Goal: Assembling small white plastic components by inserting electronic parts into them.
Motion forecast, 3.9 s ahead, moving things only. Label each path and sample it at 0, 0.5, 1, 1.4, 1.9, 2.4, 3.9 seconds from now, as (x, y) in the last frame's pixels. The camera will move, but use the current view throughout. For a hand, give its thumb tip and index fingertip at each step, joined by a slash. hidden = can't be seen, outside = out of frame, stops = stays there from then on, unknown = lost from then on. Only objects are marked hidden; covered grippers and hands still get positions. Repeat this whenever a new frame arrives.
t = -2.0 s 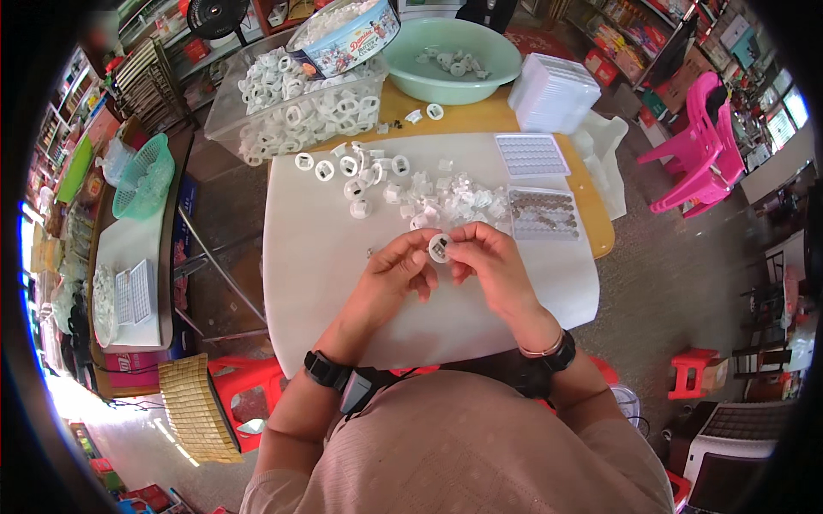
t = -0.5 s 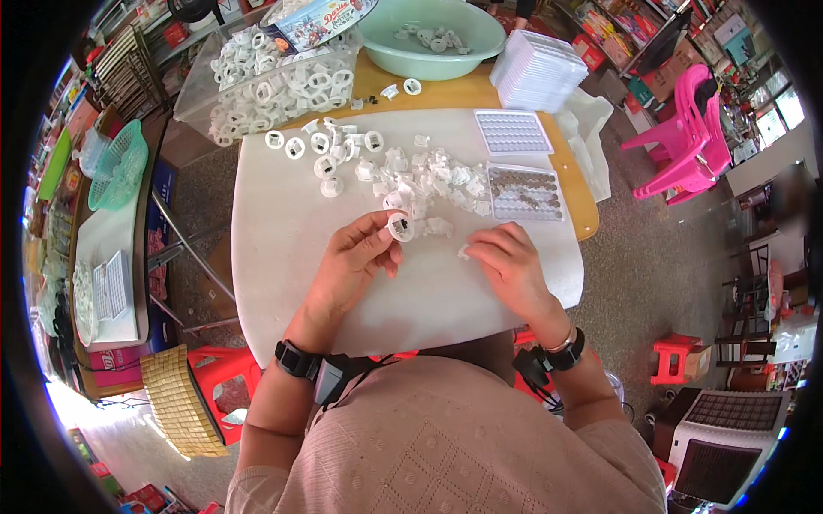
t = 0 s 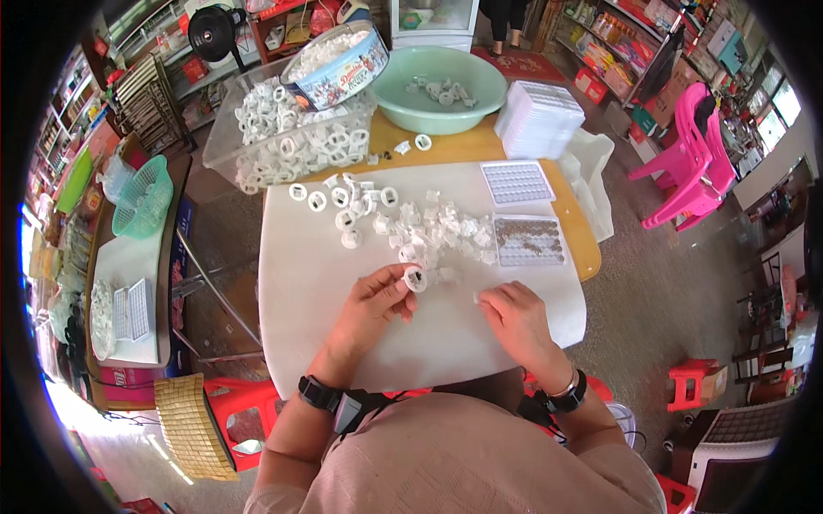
round white plastic light housing: (415, 279) (411, 283) (422, 287) (424, 290) (426, 287) (428, 286) (458, 92)
small white plastic battery cover: (477, 298) (474, 300) (432, 286) (425, 290) (425, 289) (426, 287) hidden
left hand: (405, 282)/(418, 272) (401, 284)/(414, 273) (409, 290)/(424, 274) (414, 291)/(428, 276) (417, 292)/(429, 278) (419, 289)/(427, 277) (423, 291)/(431, 284)
right hand: (487, 305)/(487, 300) (486, 303)/(482, 297) (449, 291)/(444, 283) (444, 293)/(439, 286) (437, 291)/(440, 280) (437, 291)/(439, 279) (471, 111)/(470, 112)

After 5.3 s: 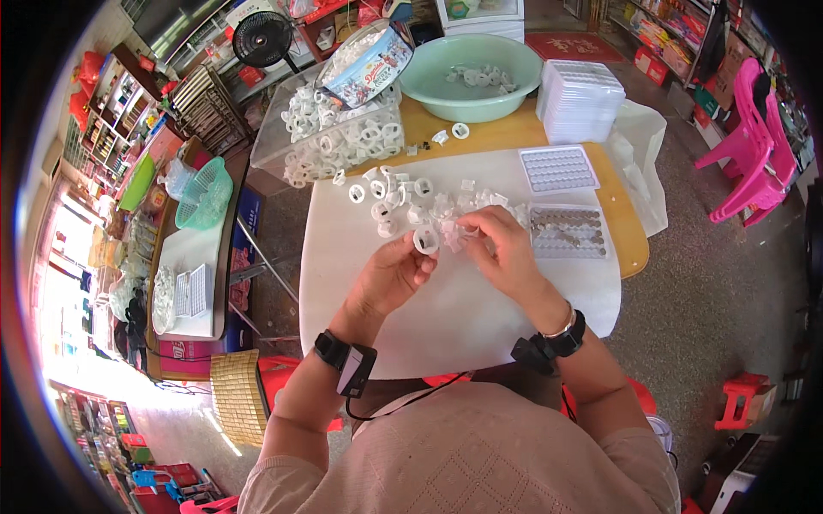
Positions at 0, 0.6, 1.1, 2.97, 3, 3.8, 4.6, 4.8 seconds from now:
round white plastic light housing: (426, 240) (453, 254) (451, 257) (466, 271) (468, 272) (454, 265) (465, 272) (467, 273)
left hand: (409, 234)/(431, 236) (437, 244)/(460, 242) (438, 253)/(457, 247) (454, 266)/(475, 262) (455, 267)/(476, 264) (442, 261)/(461, 257) (454, 266)/(473, 261) (458, 268)/(478, 266)
right hand: (473, 238)/(467, 222) (470, 249)/(465, 237) (459, 252)/(456, 242) (476, 268)/(481, 261) (477, 268)/(482, 260) (572, 244)/(572, 239) (477, 273)/(477, 269) (480, 275)/(478, 265)

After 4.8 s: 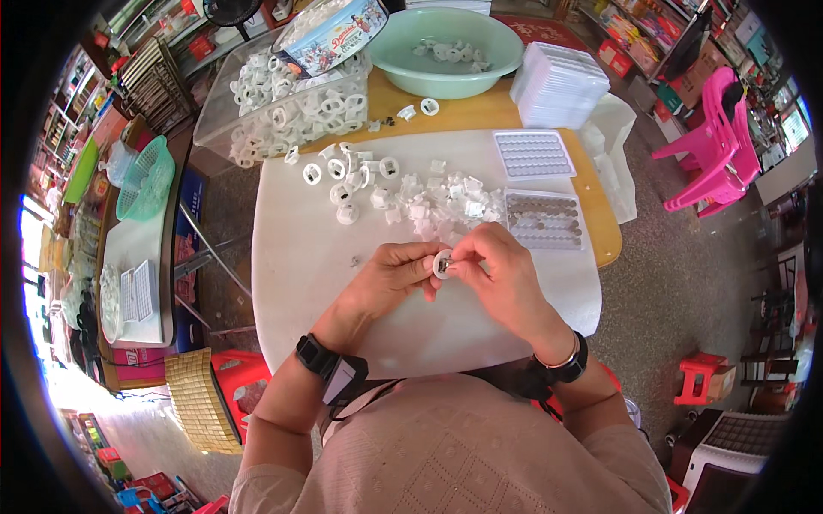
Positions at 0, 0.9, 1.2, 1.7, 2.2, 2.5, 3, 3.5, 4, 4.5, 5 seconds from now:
right hand: (458, 265)/(457, 255) (458, 259)/(461, 255) (456, 266)/(457, 259) (453, 274)/(450, 259) (459, 254)/(454, 238) (454, 263)/(451, 249) (449, 267)/(445, 244) (444, 261)/(446, 239) (446, 272)/(456, 248) (441, 272)/(449, 258) (456, 254)/(452, 248)

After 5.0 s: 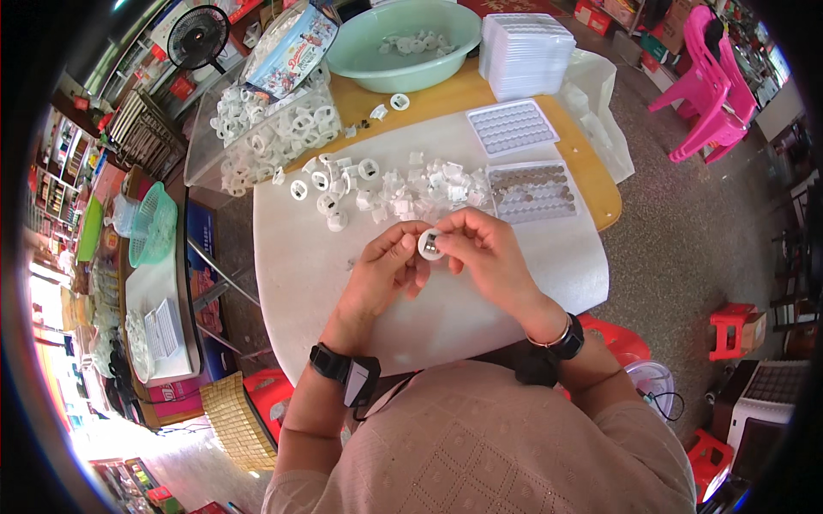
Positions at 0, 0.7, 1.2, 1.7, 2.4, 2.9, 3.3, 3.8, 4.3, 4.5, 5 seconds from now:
round white plastic light housing: (432, 244) (414, 226) (415, 228) (419, 228) (427, 238) (432, 244) stops
small white plastic battery cover: hidden (449, 245) (459, 248) (462, 264) (452, 240) (434, 244) stops
left hand: (412, 236)/(433, 235) (400, 233)/(415, 217) (403, 234)/(420, 222) (405, 236)/(422, 219) (415, 244)/(430, 225) (424, 248)/(437, 231) (424, 249)/(437, 231) (426, 248)/(438, 232) (423, 247)/(432, 225) (423, 247)/(429, 232) (427, 248)/(427, 239)
right hand: (442, 241)/(438, 237) (470, 250)/(470, 242) (478, 247)/(476, 242) (491, 267)/(481, 257) (471, 243)/(467, 235) (454, 248)/(451, 239) (454, 253)/(450, 240) (454, 249)/(449, 240) (453, 242)/(448, 235) (452, 241)/(446, 234) (443, 246)/(446, 238)

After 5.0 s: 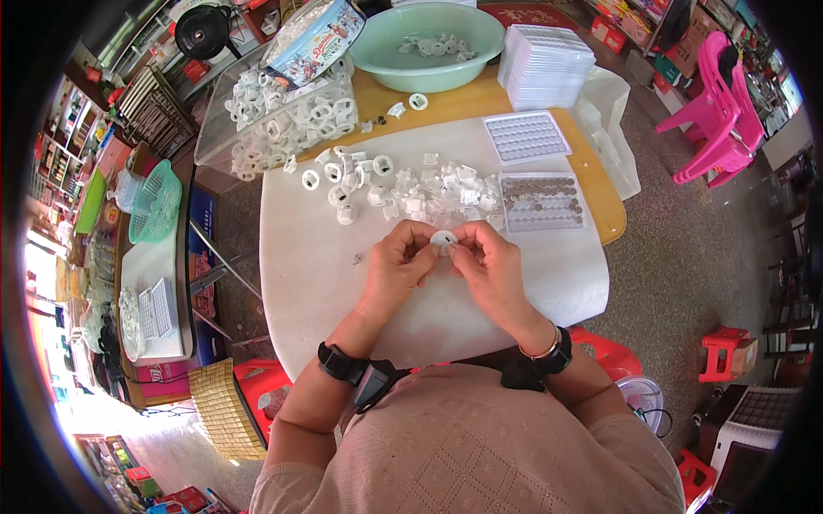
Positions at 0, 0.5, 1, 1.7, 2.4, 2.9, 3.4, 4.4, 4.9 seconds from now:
round white plastic light housing: (444, 240) (445, 242) (447, 88) hidden hidden hidden hidden hidden hidden
round white plastic light housing: (291, 163) (291, 163) (291, 163) (291, 163) (291, 163) (291, 163) (291, 163) (302, 178) (397, 270)
left hand: (436, 248)/(436, 239) (440, 248)/(438, 242) (446, 249)/(451, 246) (409, 277)/(409, 264) (313, 219)/(313, 218) (291, 170)/(287, 160) (304, 215)/(284, 193) (295, 186)/(293, 179) (389, 278)/(388, 255)
right hand: (452, 247)/(456, 239) (455, 247)/(457, 243) (459, 86)/(460, 86) (452, 230)/(442, 232) (451, 236)/(442, 234) unknown

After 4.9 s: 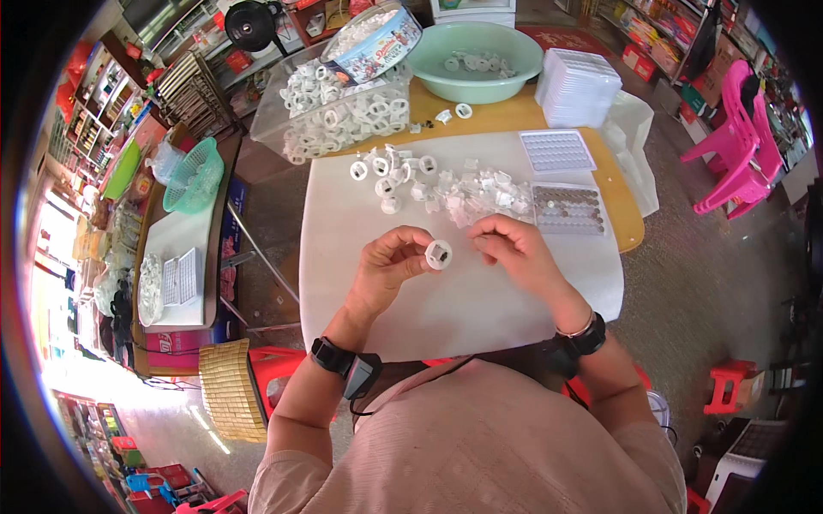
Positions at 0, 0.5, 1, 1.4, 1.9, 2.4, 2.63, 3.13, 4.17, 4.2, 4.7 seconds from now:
round white plastic light housing: (438, 254) (463, 263) (448, 247) (419, 244) (418, 234) (419, 239) stops
left hand: (430, 261)/(432, 240) (449, 258)/(463, 245) (433, 254)/(447, 238) (407, 253)/(418, 238) (406, 242)/(415, 229) (408, 245)/(416, 231) (408, 248)/(415, 233) (409, 248)/(415, 234) (410, 257)/(413, 242) stops
right hand: (480, 244)/(471, 237) (476, 254)/(471, 250) (474, 253)/(474, 250) (530, 296)/(529, 279) (532, 296)/(533, 264) (588, 156)/(593, 154) (589, 172)/(589, 172) (621, 188)/(619, 184) (618, 123)/(613, 129) (620, 120)/(614, 126) (602, 115)/(593, 120)

